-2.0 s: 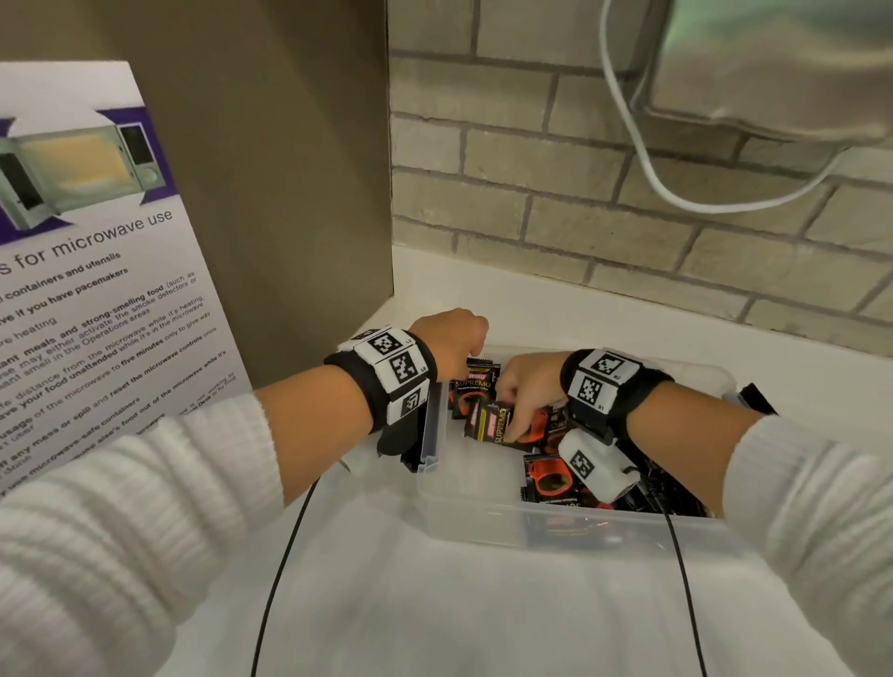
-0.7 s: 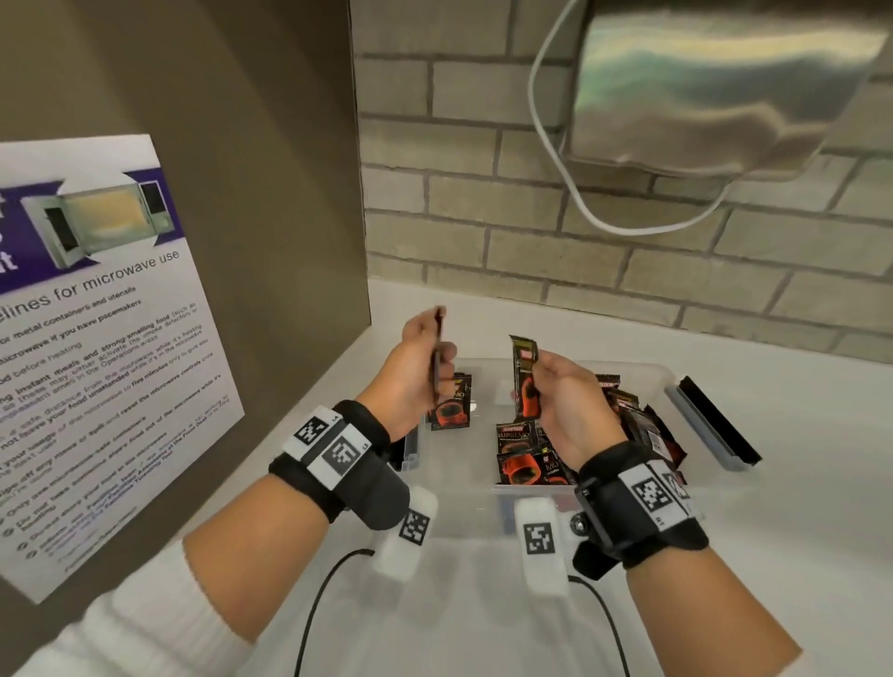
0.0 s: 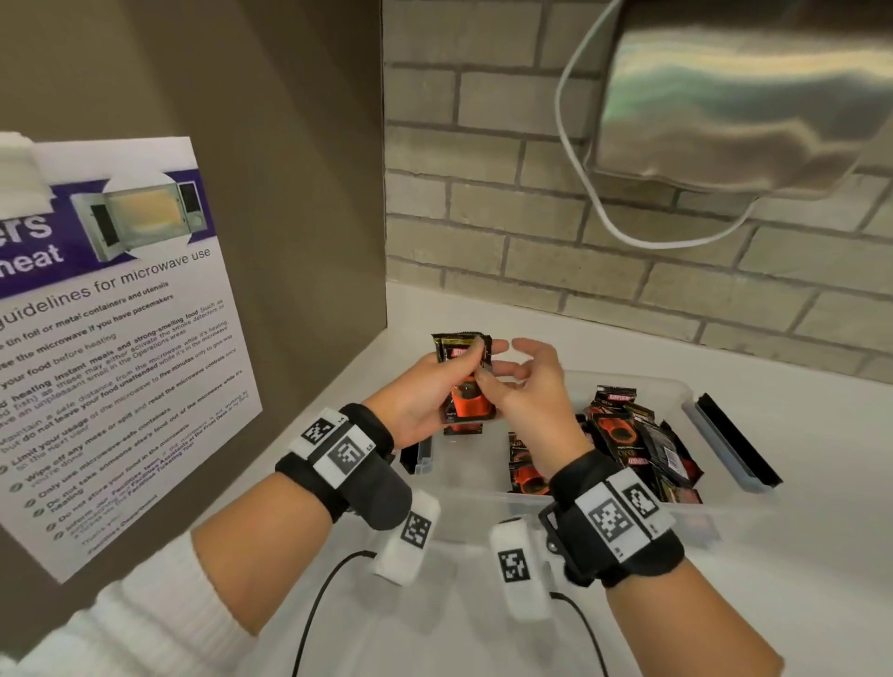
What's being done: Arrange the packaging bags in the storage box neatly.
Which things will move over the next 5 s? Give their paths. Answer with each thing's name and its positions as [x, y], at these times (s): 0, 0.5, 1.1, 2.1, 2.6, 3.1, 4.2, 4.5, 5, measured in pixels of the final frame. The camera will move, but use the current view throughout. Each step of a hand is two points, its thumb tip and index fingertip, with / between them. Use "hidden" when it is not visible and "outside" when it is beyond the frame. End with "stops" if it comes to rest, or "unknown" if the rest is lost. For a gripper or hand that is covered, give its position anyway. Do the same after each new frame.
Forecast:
bunch of black and orange coffee sachets: [465, 377] [470, 372] [473, 391] [475, 408] [464, 409] [453, 396] [460, 415] stops
bunch of black and orange coffee sachets: hidden hidden hidden hidden hidden hidden hidden [599, 410] [630, 422]
left hand: [484, 342]/[506, 349] [490, 345]/[510, 377] [453, 357]/[441, 357] [432, 396]/[429, 373] stops
right hand: [482, 366]/[508, 332] [445, 410]/[471, 320] [490, 395]/[496, 394] [473, 375]/[498, 383] [484, 432]/[478, 415] [451, 423]/[446, 426] [505, 416]/[501, 414] [595, 437]/[622, 411] [656, 445]/[654, 428]

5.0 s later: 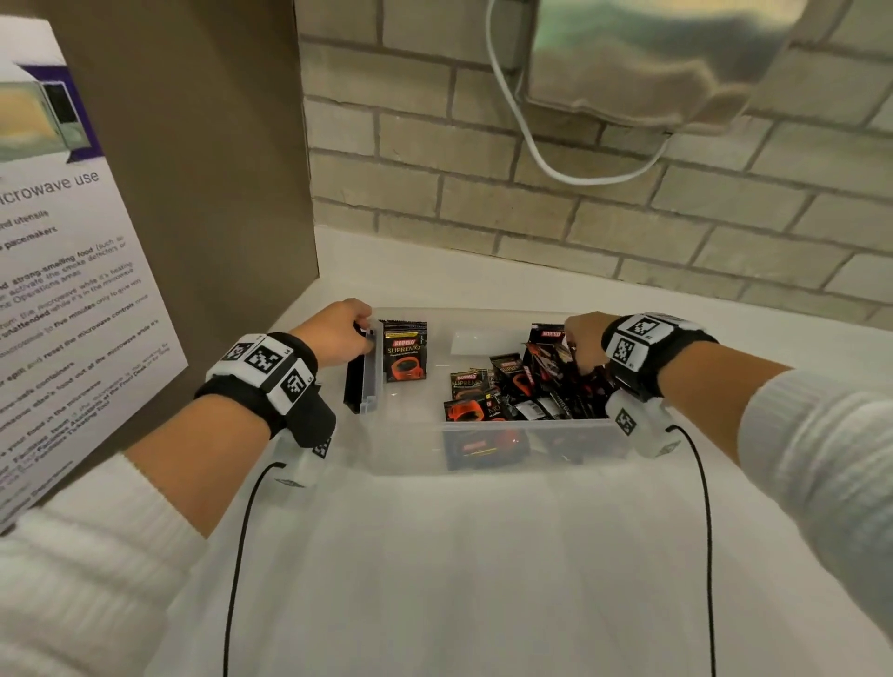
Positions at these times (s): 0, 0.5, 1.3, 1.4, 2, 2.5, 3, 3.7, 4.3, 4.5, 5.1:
bunch of black and orange coffee sachets: [561, 349] [594, 277] [454, 339] [453, 344] [425, 331] [440, 333] [434, 333] [502, 333] [448, 336] [447, 335] [438, 332]
left hand: [371, 342]/[367, 309] [472, 283]/[488, 277] [466, 335]/[474, 325] [455, 344]/[464, 317] [436, 325]/[437, 315] [441, 312]/[446, 311] [419, 294]/[452, 314] [419, 318]/[441, 313] [407, 278]/[456, 310] [403, 280]/[450, 311] [381, 280]/[436, 307]
right hand: [583, 367]/[582, 353] [611, 278]/[605, 244] [478, 324]/[486, 317] [499, 328]/[517, 310] [493, 335]/[500, 316] [504, 326]/[511, 320] [452, 354]/[457, 325] [495, 337]/[506, 316] [461, 332]/[464, 300] [462, 331]/[466, 301] [449, 332]/[462, 301]

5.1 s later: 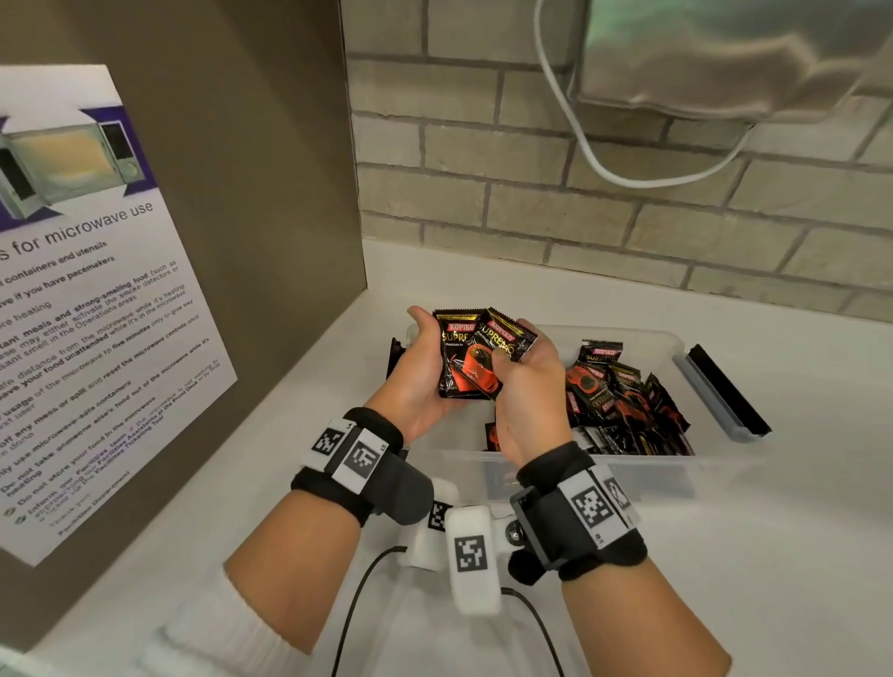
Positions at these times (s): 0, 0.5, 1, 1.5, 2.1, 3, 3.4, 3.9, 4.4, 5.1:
bunch of black and orange coffee sachets: [479, 353] [486, 352] [471, 359] [476, 372] [447, 340] [446, 382] stops
left hand: [419, 300]/[478, 325] [433, 301]/[485, 331] [441, 300]/[504, 334] [486, 322]/[514, 347] [459, 313]/[488, 324] [421, 369]/[410, 338] [421, 370]/[410, 338] [432, 361]/[449, 347] [438, 356]/[435, 362] [454, 348]/[452, 340]
right hand: [490, 353]/[505, 319] [510, 353]/[532, 309] [480, 354]/[499, 299] [446, 409]/[463, 312] [492, 338]/[499, 305] [460, 376]/[461, 368] [446, 364]/[446, 370] [439, 371]/[442, 369] [453, 371]/[443, 381] [459, 382]/[459, 378]

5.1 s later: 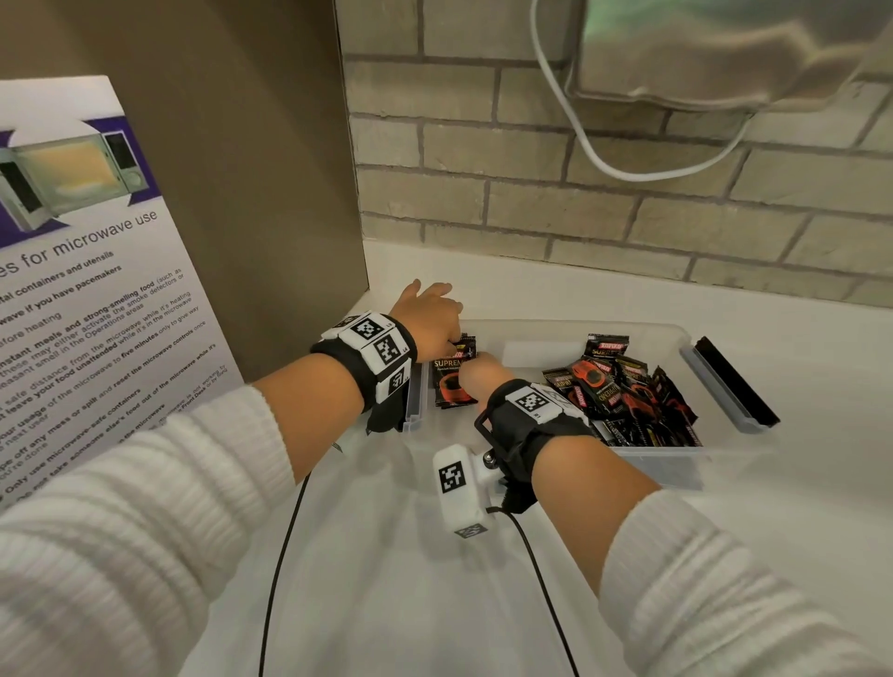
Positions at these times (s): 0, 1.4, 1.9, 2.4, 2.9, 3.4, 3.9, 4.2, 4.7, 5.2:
bunch of black and orange coffee sachets: hidden hidden hidden hidden hidden hidden [501, 424] [497, 422] [506, 396] [536, 335]
left hand: [459, 347]/[457, 339] [447, 345]/[452, 333] [439, 361]/[458, 363] [444, 340]/[452, 338] [444, 350]/[453, 358] [457, 340]/[464, 343] [441, 368]/[459, 353] [441, 365]/[459, 352] [442, 369]/[459, 349] [546, 339]/[554, 325]
right hand: [465, 381]/[465, 377] [463, 389]/[475, 389] [452, 392]/[462, 401] [471, 360]/[469, 352] [467, 361]/[473, 346] [495, 359]/[492, 352] [517, 398]/[521, 359] [476, 418]/[502, 403] [501, 379]/[500, 371] [530, 302]/[528, 292]

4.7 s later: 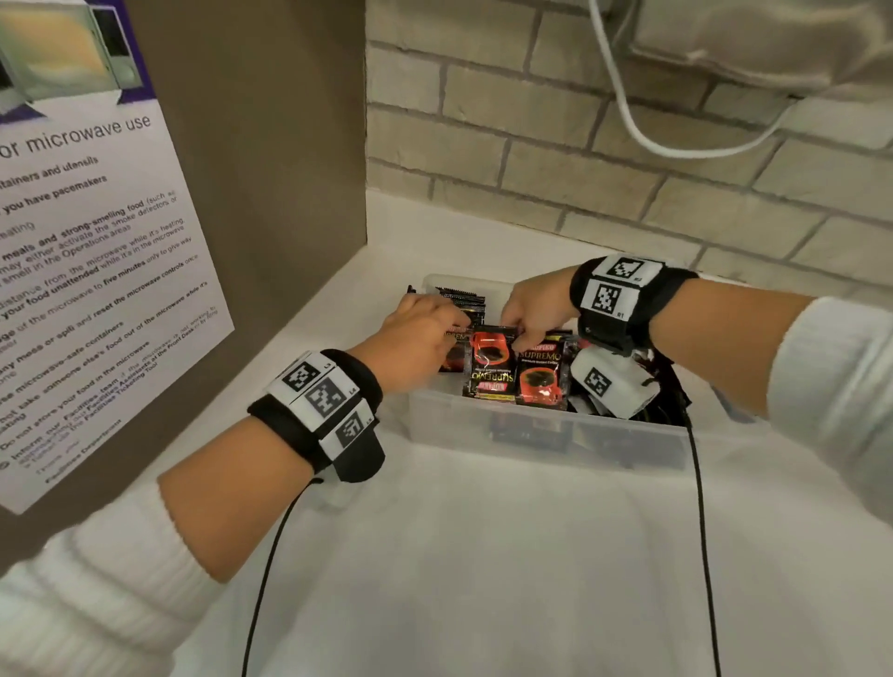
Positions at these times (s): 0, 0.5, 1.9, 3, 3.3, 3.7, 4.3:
bunch of black and orange coffee sachets: [513, 367] [561, 306] [520, 316] [517, 299] [561, 324] [569, 316] [553, 291]
left hand: [449, 332]/[467, 314] [571, 312]/[578, 298] [509, 313]/[505, 287] [492, 265]/[492, 245] [443, 238]/[466, 240] [467, 250]/[454, 235] [519, 286]/[496, 274]
right hand: [509, 349]/[507, 341] [555, 271]/[553, 260] [558, 287]/[539, 306] [560, 269]/[521, 296] [568, 304]/[561, 321] [585, 301]/[572, 299] [572, 286]/[567, 278]

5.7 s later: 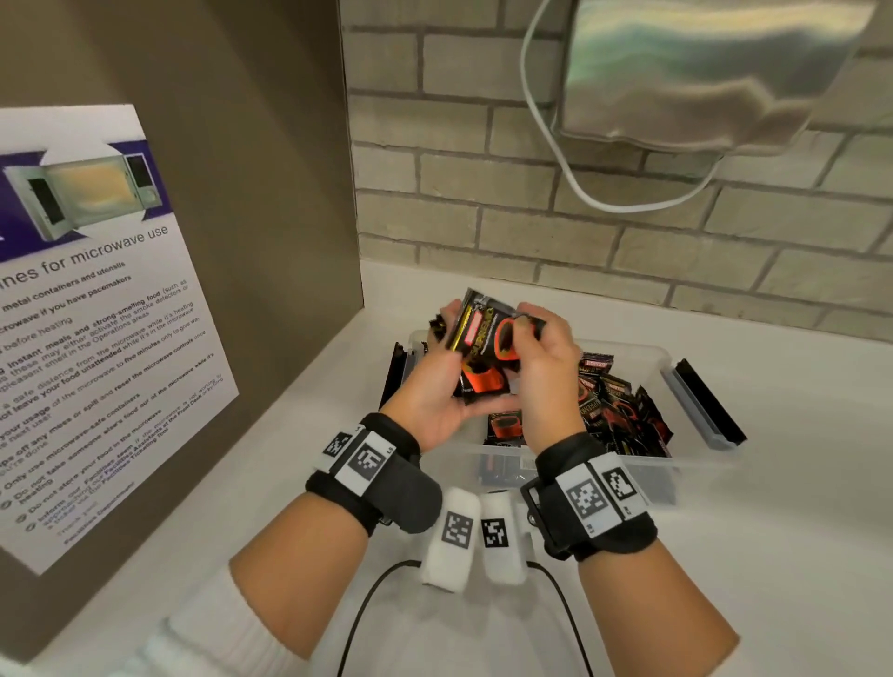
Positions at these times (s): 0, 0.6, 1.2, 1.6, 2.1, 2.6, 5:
bunch of black and orange coffee sachets: [484, 343] [448, 348] [463, 366] [440, 363] [451, 349] [446, 410] [443, 404]
left hand: [474, 312]/[495, 311] [434, 289]/[464, 295] [468, 302]/[504, 326] [451, 325]/[475, 336] [446, 332]/[419, 311] [414, 379]/[402, 352] [445, 347]/[453, 346]
right hand: [513, 313]/[503, 299] [454, 352]/[461, 351] [440, 401]/[453, 302] [472, 333]/[486, 305] [462, 353]/[467, 358] [453, 374]/[468, 389] [456, 395]/[455, 393]

